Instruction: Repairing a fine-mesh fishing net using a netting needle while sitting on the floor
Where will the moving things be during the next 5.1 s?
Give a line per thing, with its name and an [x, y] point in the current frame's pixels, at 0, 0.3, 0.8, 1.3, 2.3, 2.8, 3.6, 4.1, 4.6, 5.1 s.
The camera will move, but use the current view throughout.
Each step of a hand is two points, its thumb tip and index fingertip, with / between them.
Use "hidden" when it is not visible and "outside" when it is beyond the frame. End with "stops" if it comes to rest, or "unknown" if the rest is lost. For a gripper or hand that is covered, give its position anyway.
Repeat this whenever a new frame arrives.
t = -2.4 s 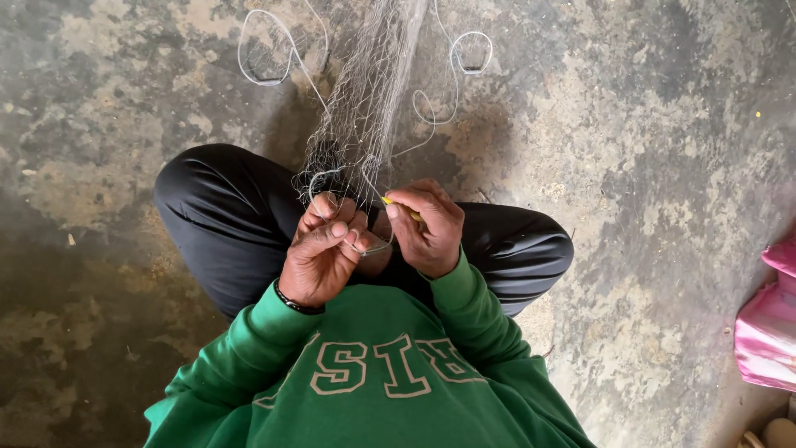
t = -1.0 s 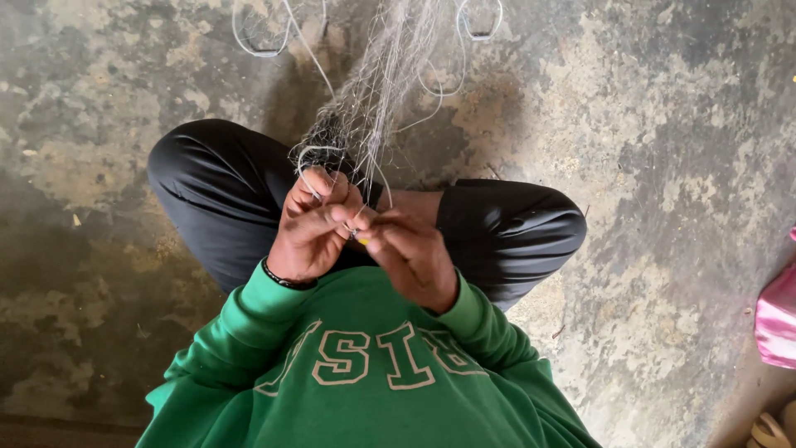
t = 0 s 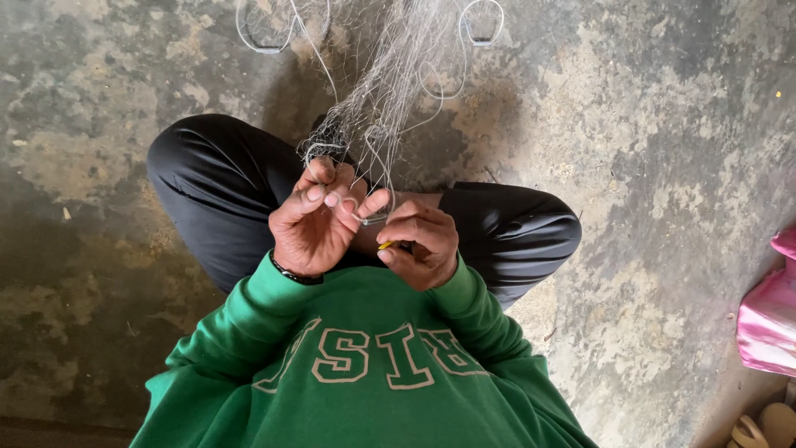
yellow netting needle: [391, 245] [401, 225] [406, 223] [456, 335] [443, 202] [455, 195] [456, 227] [325, 390] [406, 208] [382, 207]
fine-mesh fishing net: [379, 93] [380, 88] [393, 72] [348, 61] [349, 82] [365, 92] [345, 96] [372, 94] [353, 85] [363, 85]
left hand: [320, 192]/[325, 178] [339, 198]/[331, 175] [389, 180]/[355, 167] [346, 172]/[304, 162] [321, 205]/[312, 185] [332, 220]/[331, 206] [354, 217]/[329, 214] [383, 239]/[355, 229] [337, 194]/[328, 198] [352, 185]/[350, 192]
right hand: [381, 253]/[375, 243] [395, 234]/[387, 224] [395, 227]/[390, 218] [437, 323]/[431, 328] [420, 208]/[415, 210] [446, 210]/[428, 215] [435, 230]/[423, 202] [300, 430]/[292, 423] [394, 207]/[380, 203] [373, 215]/[374, 189]

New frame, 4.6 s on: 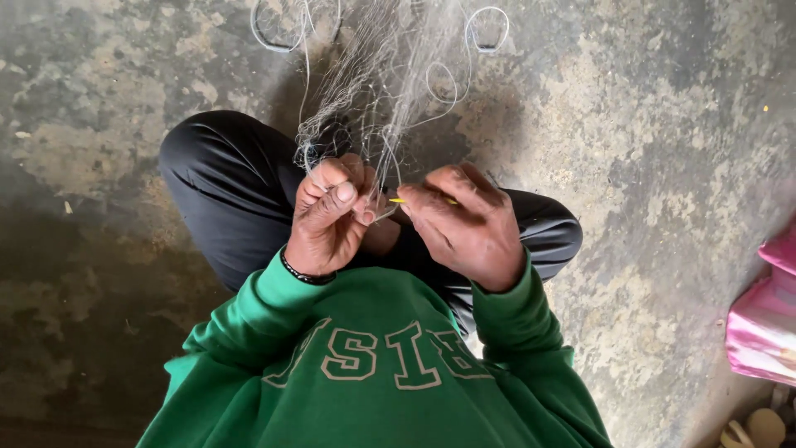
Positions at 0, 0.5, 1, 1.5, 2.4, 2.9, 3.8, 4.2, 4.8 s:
yellow netting needle: [423, 202] [399, 200] [564, 203] [455, 208] [405, 232] [427, 190] hidden hidden [419, 320]
fine-mesh fishing net: [373, 81] [381, 82] [378, 78] [382, 82] [375, 86] [375, 82] [360, 79] [358, 87] [367, 93]
left hand: [353, 187]/[344, 191] [366, 179]/[364, 186] [368, 168]/[357, 171] [366, 174]/[357, 162] [339, 210]/[337, 184] [330, 202]/[331, 175] [304, 186]/[308, 162] [297, 189]/[309, 165] [347, 208]/[332, 190]
right hand: [412, 200]/[398, 196] [390, 207]/[392, 182] [605, 202]/[598, 194] [461, 214]/[452, 213] [389, 239]/[383, 215] [388, 203]/[383, 200] [389, 186]/[387, 192] [378, 201]/[378, 208] [426, 273]/[421, 254]

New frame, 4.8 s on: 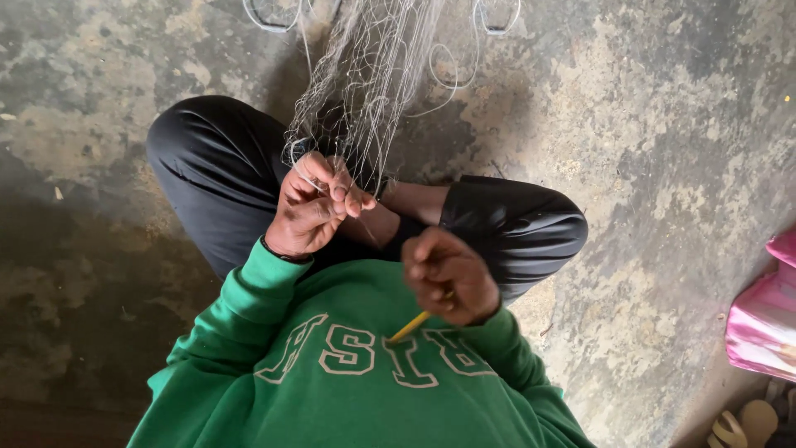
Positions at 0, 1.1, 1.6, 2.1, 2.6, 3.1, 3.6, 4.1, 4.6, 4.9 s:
yellow netting needle: [417, 321] [401, 307] [391, 245] [401, 197] [362, 207] [486, 246] [332, 288] [370, 222] [361, 261] [370, 278]
fine-mesh fishing net: [364, 81] [321, 60] [323, 57] [335, 67] [340, 69] [331, 75] [350, 80] [353, 90] [360, 89] [354, 87]
left hand: [343, 204]/[327, 185] [304, 213]/[289, 197] [302, 192]/[274, 177] [324, 201]/[298, 187] [328, 215]/[309, 194] [324, 192]/[304, 175] [353, 219]/[333, 191] [325, 226]/[318, 202] [351, 221]/[334, 195] [347, 205]/[324, 188]
right hand: [425, 272]/[420, 252] [418, 286]/[398, 280] [392, 241]/[384, 238] [403, 199]/[393, 177] [352, 212]/[351, 191] [490, 252]/[484, 245] [314, 315]/[300, 274] [363, 213]/[375, 220] [360, 258]/[364, 246] [363, 282]/[367, 266]

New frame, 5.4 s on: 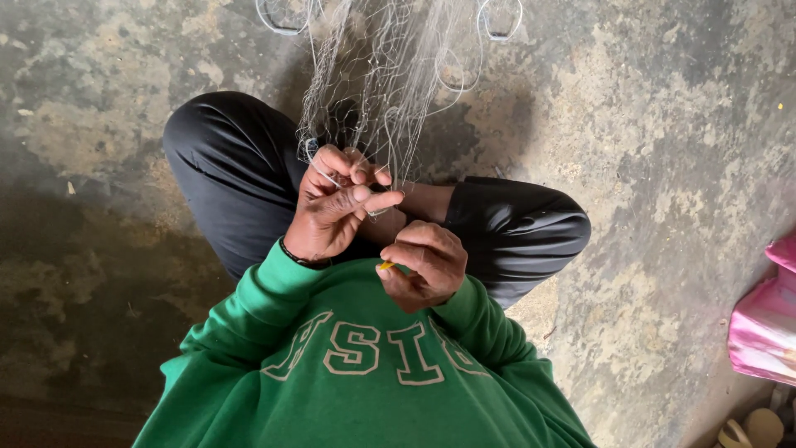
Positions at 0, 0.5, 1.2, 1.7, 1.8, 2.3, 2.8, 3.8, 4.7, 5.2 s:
yellow netting needle: [388, 265] [537, 332] [400, 270] [431, 284] [410, 284] [405, 194] [399, 202] [422, 289] [382, 211] [369, 239]
fine-mesh fishing net: [376, 81] [364, 78] [359, 83] [370, 84] [372, 85] [379, 85] [385, 89] [373, 85] [372, 91] [383, 92]
left hand: [365, 192]/[348, 176] [352, 184]/[334, 172] [349, 194]/[332, 173] [383, 224]/[361, 205] [393, 226]/[376, 207] [361, 185]/[369, 195] [370, 180]/[382, 191] [349, 166]/[362, 179] [352, 204]/[354, 198] [371, 192]/[374, 198]
right hand: [381, 267]/[380, 254] [521, 319]/[518, 323] [390, 269]/[373, 252] [419, 322]/[390, 274] [411, 316]/[371, 265] [406, 191]/[405, 200] [390, 209]/[395, 183] [419, 289]/[403, 271] [392, 211]/[390, 212] [378, 227]/[368, 224]

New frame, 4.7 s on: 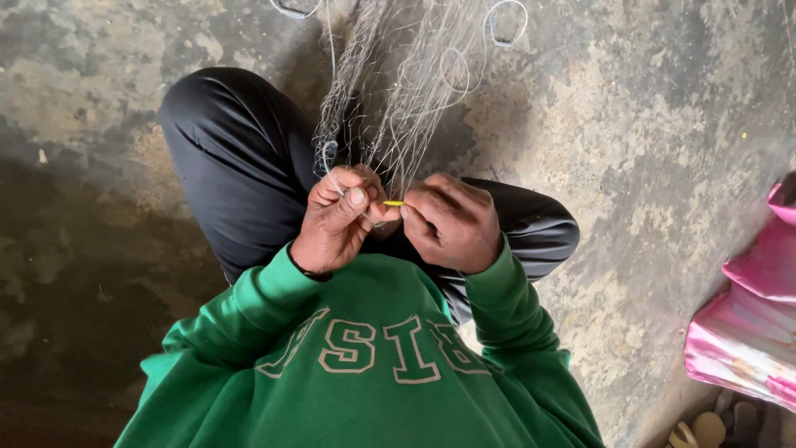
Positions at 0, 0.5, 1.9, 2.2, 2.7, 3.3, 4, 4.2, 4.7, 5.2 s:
yellow netting needle: [397, 203] [386, 230] [465, 207] [472, 212] [502, 225] [426, 223] [408, 206] [403, 201] [446, 270] [513, 285]
fine-mesh fishing net: [392, 81] [403, 84] [418, 89] [417, 94] [429, 120] [355, 118] [333, 98] [335, 88] [375, 123] [442, 157]
left hand: [361, 194]/[363, 188] [382, 183]/[383, 190] [357, 167]/[370, 153] [358, 163]/[360, 151] [331, 181]/[350, 172] [284, 221]/[285, 193] [192, 180]/[208, 157] [220, 204]/[236, 179] [238, 226]/[249, 203] [308, 244]/[324, 235]
right hand: [407, 203]/[404, 205] [397, 218]/[386, 214] [440, 205]/[430, 200] [449, 206]/[435, 200] [480, 215]/[469, 210] [400, 214]/[393, 212] [380, 201]/[374, 190] [378, 196]/[374, 177] [419, 270]/[418, 264] [484, 274]/[485, 259]

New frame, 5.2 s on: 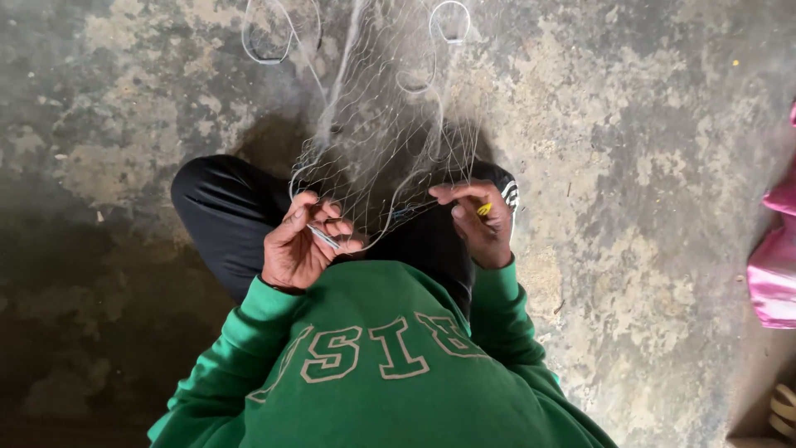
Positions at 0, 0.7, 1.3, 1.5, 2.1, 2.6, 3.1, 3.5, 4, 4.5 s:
yellow netting needle: [485, 210] [451, 205] [468, 200] [472, 200] [470, 203] [440, 211] [441, 207] [456, 198] [434, 203] [430, 216]
fine-mesh fishing net: [392, 112] [375, 101] [373, 100] [374, 104] [367, 102] [363, 99] [359, 102] [352, 107] [362, 103] [370, 85]
left hand: [302, 212]/[312, 198] [286, 198]/[301, 180] [285, 202]/[300, 197] [285, 198]/[299, 193] [268, 200]/[279, 191] [287, 185]/[295, 180] [258, 181]/[268, 173] [251, 181]/[261, 167] [329, 186]/[337, 171] [393, 174]/[391, 163]
right hand: [457, 206]/[455, 195] [420, 201]/[415, 185] [433, 193]/[430, 188] [441, 192]/[437, 186] [437, 195]/[432, 187] [405, 202]/[400, 189] [408, 198]/[403, 187] [424, 193]/[419, 185] [398, 202]/[392, 188] [396, 209]/[388, 197]

